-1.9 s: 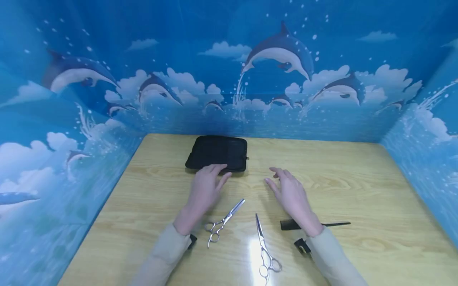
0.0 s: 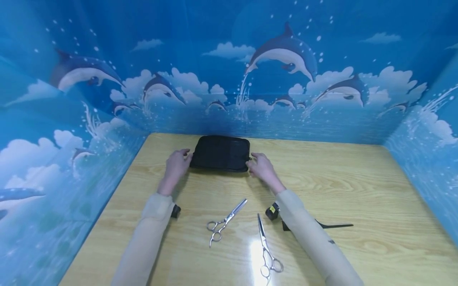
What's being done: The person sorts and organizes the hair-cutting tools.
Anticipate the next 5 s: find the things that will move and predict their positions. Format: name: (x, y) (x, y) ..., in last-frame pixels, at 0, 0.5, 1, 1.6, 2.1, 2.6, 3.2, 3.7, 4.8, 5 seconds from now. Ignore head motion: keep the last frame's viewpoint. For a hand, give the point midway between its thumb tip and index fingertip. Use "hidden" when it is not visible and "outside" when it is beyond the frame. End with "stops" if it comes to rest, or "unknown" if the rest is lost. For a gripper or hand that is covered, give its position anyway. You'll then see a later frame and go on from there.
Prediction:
black zippered tool case: (220, 153) (220, 153) (220, 154) (220, 154) (221, 155) (222, 156) (224, 157) (226, 159) (229, 160) (230, 161)
left hand: (189, 152) (191, 153) (192, 156) (192, 157) (192, 158) (194, 160) (195, 161) (196, 162) (201, 164) (201, 164)
right hand: (248, 157) (246, 156) (245, 157) (246, 159) (246, 160) (248, 162) (249, 163) (251, 164) (255, 166) (257, 166)

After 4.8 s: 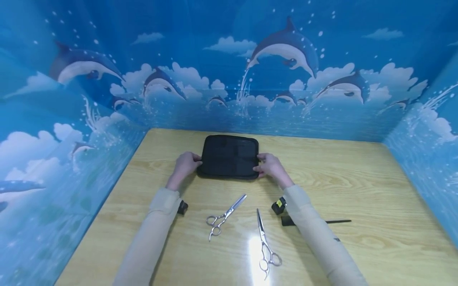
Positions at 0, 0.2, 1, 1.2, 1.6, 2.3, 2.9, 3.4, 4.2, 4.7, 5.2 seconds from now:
black zippered tool case: (229, 156) (230, 157) (234, 159) (236, 159) (238, 160) (240, 162) (243, 163) (246, 164) (247, 165) (248, 166) (251, 167)
left hand: (201, 160) (201, 160) (205, 162) (207, 163) (209, 164) (212, 166) (215, 167) (216, 168) (218, 169) (219, 170) (221, 171)
right hand: (255, 162) (257, 162) (261, 164) (263, 165) (265, 166) (268, 168) (271, 169) (273, 170) (275, 171) (277, 172) (279, 173)

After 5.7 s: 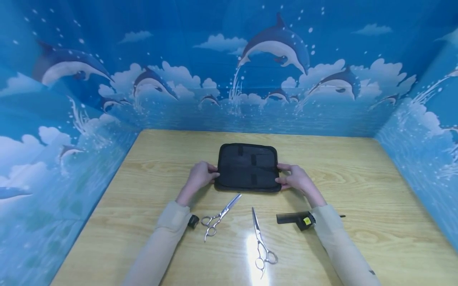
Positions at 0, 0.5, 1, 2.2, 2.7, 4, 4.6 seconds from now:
right hand: (276, 172) (277, 173) (279, 174) (282, 178) (299, 186) (298, 219) (297, 219)

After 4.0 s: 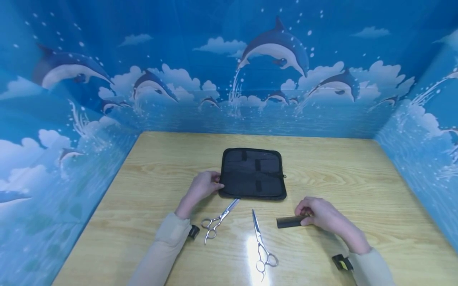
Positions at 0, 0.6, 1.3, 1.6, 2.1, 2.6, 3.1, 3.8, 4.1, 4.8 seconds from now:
black tail comb: (311, 220) (311, 220) (310, 216) (308, 213) (301, 204) (287, 195) (279, 191) (274, 193) stops
left hand: (221, 181) (221, 181) (221, 175) (220, 169) (231, 170) (245, 177) stops
right hand: (298, 220) (298, 220) (296, 212) (295, 207) (288, 197) (277, 187) (269, 183) (262, 183) stops

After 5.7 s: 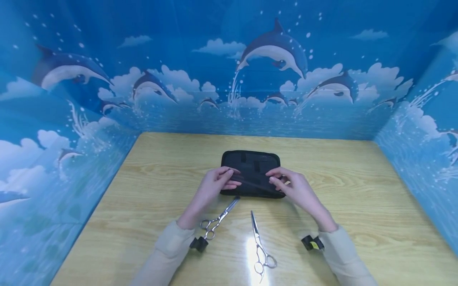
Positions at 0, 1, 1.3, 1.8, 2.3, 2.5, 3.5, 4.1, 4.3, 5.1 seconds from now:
black tail comb: (261, 188) (244, 173) (237, 173) (227, 174) (224, 176) (224, 177) (224, 182) stops
left hand: (235, 172) (211, 163) (204, 162) (195, 166) (193, 168) (193, 168) (199, 173) (201, 175) (201, 177) (198, 179)
right hand: (268, 178) (277, 178) (275, 179) (273, 180) (273, 184) stops

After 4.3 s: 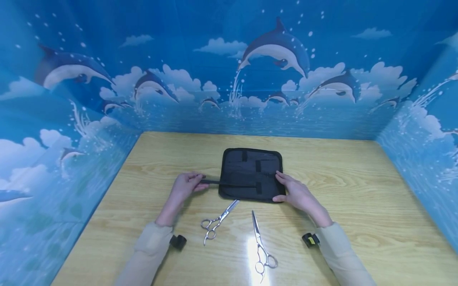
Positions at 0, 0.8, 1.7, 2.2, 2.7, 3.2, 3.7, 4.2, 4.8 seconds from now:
black tail comb: (226, 184) (225, 185) (225, 183) (227, 183) (230, 184) (236, 185) (242, 187) (247, 187) (250, 187)
left hand: (202, 177) (199, 179) (203, 179) (203, 181) (205, 181) (209, 181) (214, 182) (216, 183) (219, 182)

